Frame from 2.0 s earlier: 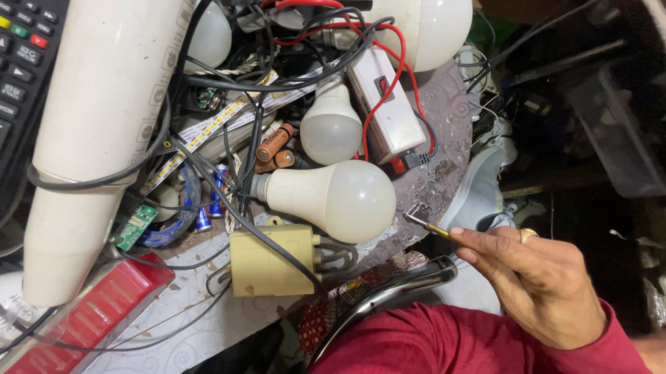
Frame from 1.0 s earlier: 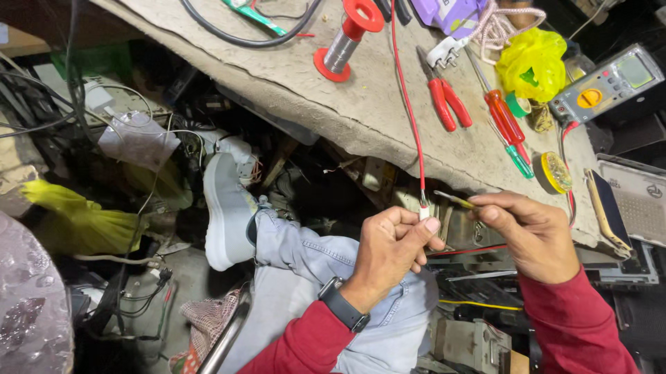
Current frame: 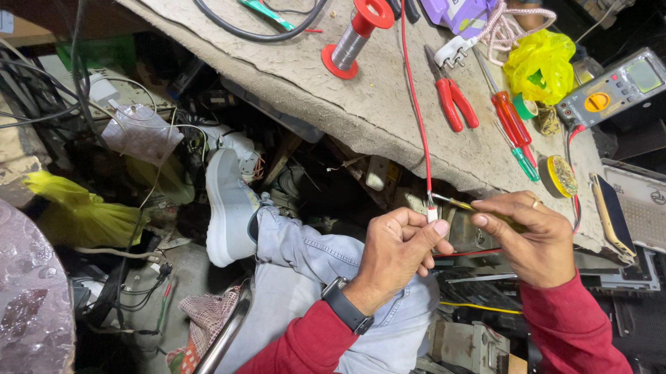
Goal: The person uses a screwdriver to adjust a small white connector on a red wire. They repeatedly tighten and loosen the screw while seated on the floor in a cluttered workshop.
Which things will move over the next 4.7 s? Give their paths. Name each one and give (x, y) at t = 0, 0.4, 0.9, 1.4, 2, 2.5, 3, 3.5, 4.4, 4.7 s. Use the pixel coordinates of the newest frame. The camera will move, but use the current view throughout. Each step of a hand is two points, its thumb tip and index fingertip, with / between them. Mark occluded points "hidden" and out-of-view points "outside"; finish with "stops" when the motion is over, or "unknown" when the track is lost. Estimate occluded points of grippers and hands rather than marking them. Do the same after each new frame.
yellow-handled screwdriver: (473, 209) (484, 203) (481, 201) (481, 206) (480, 206) (480, 204) (479, 205) (477, 213) (488, 210) (483, 209)
left hand: (442, 223)/(436, 230) (439, 222)/(431, 229) (436, 221)/(428, 229) stops
right hand: (479, 221)/(479, 204) (493, 215)/(492, 199) (489, 213)/(495, 193) (486, 217)/(487, 200) (485, 217)/(488, 201) (483, 215)/(484, 197) (482, 218)/(480, 200) (481, 226)/(481, 210) (491, 220)/(497, 205) (488, 219)/(495, 203)

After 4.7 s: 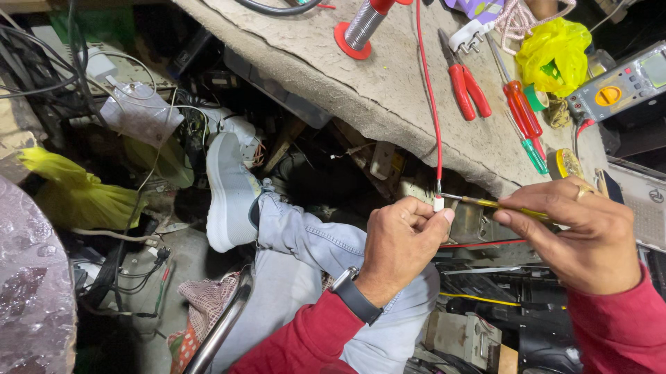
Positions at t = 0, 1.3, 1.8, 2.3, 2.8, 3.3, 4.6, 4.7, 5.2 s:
yellow-handled screwdriver: (499, 206) (487, 205) (483, 207) (488, 210) (486, 209) (486, 208) (455, 222) (459, 222) (453, 222)
white connector on red wire: (438, 203) (435, 200) (436, 201) (437, 202) (434, 200) (435, 200) (450, 205) (460, 203) (459, 210)
left hand: (451, 212)/(439, 221) (436, 210)/(447, 221) (440, 211)/(445, 229) (444, 213)/(434, 226) (438, 211)/(434, 227) (431, 207)/(439, 225) (454, 222)/(432, 218) (468, 219)/(453, 217) (476, 214)/(452, 219)
right hand: (504, 217)/(512, 200) (495, 214)/(496, 201) (486, 216)/(490, 203) (494, 221)/(504, 207) (490, 219)/(500, 207) (490, 218)/(498, 204) (469, 226)/(460, 215) (471, 226)/(463, 216) (465, 230)/(456, 219)

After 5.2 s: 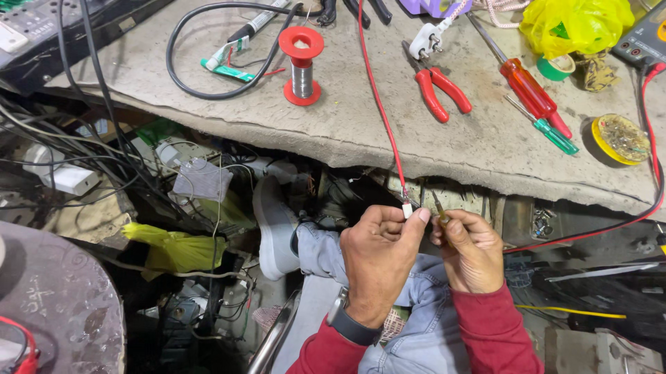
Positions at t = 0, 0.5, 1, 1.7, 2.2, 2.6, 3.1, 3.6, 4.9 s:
yellow-handled screwdriver: (443, 217) (428, 216) (417, 220) (431, 221) (420, 220) (418, 222) (426, 222) (425, 225) (481, 218)
white connector on red wire: (407, 209) (395, 209) (394, 208) (393, 208) (393, 207) (393, 208) (392, 209) (395, 210) (378, 210)
left hand: (422, 211)/(406, 219) (399, 214)/(396, 215) (395, 214)/(405, 217) (392, 214)/(404, 219) (389, 213)/(403, 219) (390, 213)/(403, 220) (386, 214)/(403, 221) (391, 215)/(405, 222) (380, 216)/(368, 212)
right hand: (456, 224)/(449, 213) (438, 225)/(434, 212) (425, 227)/(428, 216) (434, 227)/(438, 215) (428, 228)/(431, 217) (428, 228)/(429, 216) (436, 228)/(434, 217) (435, 230)/(435, 219) (479, 228)/(485, 209)

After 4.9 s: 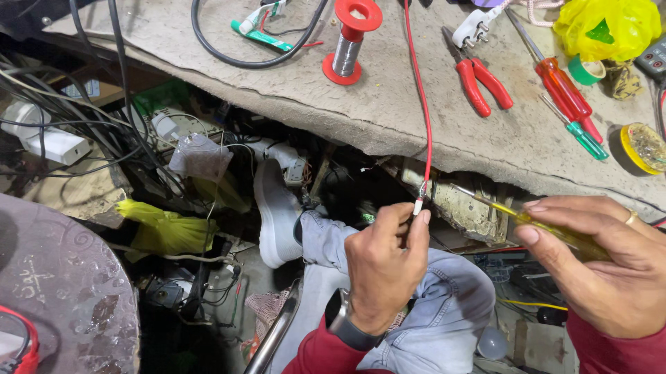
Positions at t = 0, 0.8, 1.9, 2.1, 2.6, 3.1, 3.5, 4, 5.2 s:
yellow-handled screwdriver: (531, 220) (548, 209) (558, 248) (552, 253) (539, 253) (533, 247) (535, 242) (525, 228) (522, 215)
white connector on red wire: (418, 206) (425, 200) (449, 253) (449, 252) (450, 254) (447, 253) stops
left hand: (421, 212)/(407, 207) (417, 202)/(443, 212) (456, 264)/(461, 267) (455, 263)/(462, 268) (459, 263)/(461, 267) (456, 261)/(449, 266) (455, 262)/(452, 268) (452, 264)/(456, 271) (450, 263)/(457, 273)
right hand: (526, 231)/(537, 212) (552, 219)/(560, 209) (568, 259)/(570, 245) (561, 263)/(562, 254) (547, 264)/(548, 249) (542, 256)/(543, 243) (547, 248)/(547, 238) (540, 230)/(534, 219) (539, 224)/(539, 215)

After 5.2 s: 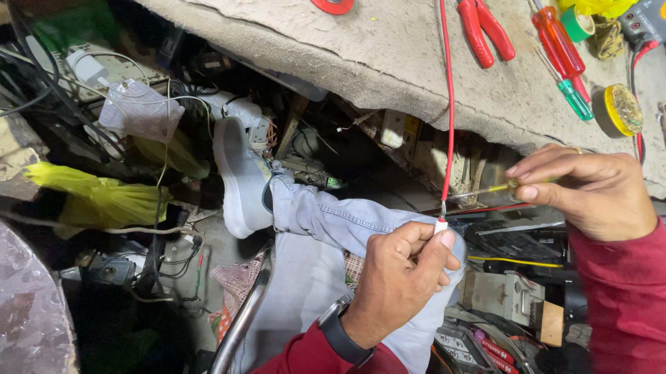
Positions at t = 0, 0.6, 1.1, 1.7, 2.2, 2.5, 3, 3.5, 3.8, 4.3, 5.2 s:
yellow-handled screwdriver: (510, 186) (500, 203) (481, 205) (513, 198) (419, 233) (346, 260) (258, 281) (263, 280) (263, 298) (267, 296) (518, 198)
white connector on red wire: (441, 225) (439, 224) (438, 224) (439, 222) hidden hidden hidden hidden hidden hidden (454, 199)
left hand: (450, 238)/(452, 246) (447, 236)/(454, 244) (448, 235)/(457, 246) (442, 233)/(451, 246) (491, 211)/(496, 214) (495, 193)/(500, 200) (503, 193)/(507, 202) (506, 190)/(511, 199) (513, 185)/(516, 197) (512, 206)/(516, 215) (454, 210)/(467, 219)
right hand: (526, 195)/(527, 186) (519, 211)/(505, 196) (498, 205)/(485, 199) (524, 197)/(514, 186) (459, 199)/(459, 178) (356, 274)/(349, 247) (282, 295)/(263, 278) (285, 296)/(269, 274) (285, 309)/(267, 292) (286, 308)/(268, 291) (535, 209)/(518, 185)

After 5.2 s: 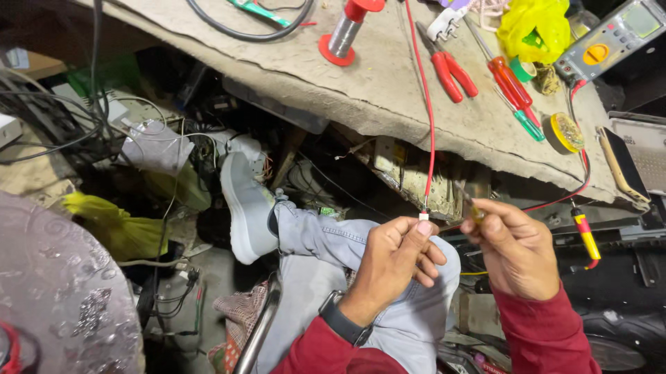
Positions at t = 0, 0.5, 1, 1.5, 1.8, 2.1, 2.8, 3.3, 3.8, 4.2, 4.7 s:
yellow-handled screwdriver: (476, 212) (446, 215) (448, 213) (450, 214) (454, 217) (459, 217) (472, 221) (473, 221) (476, 218) (477, 213) (475, 212)
left hand: (424, 225)/(437, 234) (423, 224)/(440, 239) (424, 225)/(442, 240) (424, 224)/(443, 241) (424, 225)/(444, 243) (425, 227)/(443, 242) (425, 226)/(441, 242) (428, 228)/(441, 243) (433, 230)/(440, 248) (431, 231)/(434, 248) (429, 231)/(428, 244)
right hand: (489, 220)/(474, 201) (454, 223)/(446, 210) (454, 224)/(450, 209) (451, 226)/(454, 208) (448, 225)/(457, 209) (459, 229)/(466, 211) (481, 231)/(480, 214) (480, 231)/(480, 213) (481, 228)/(484, 208) (482, 222)/(483, 201) (482, 223)/(481, 199)

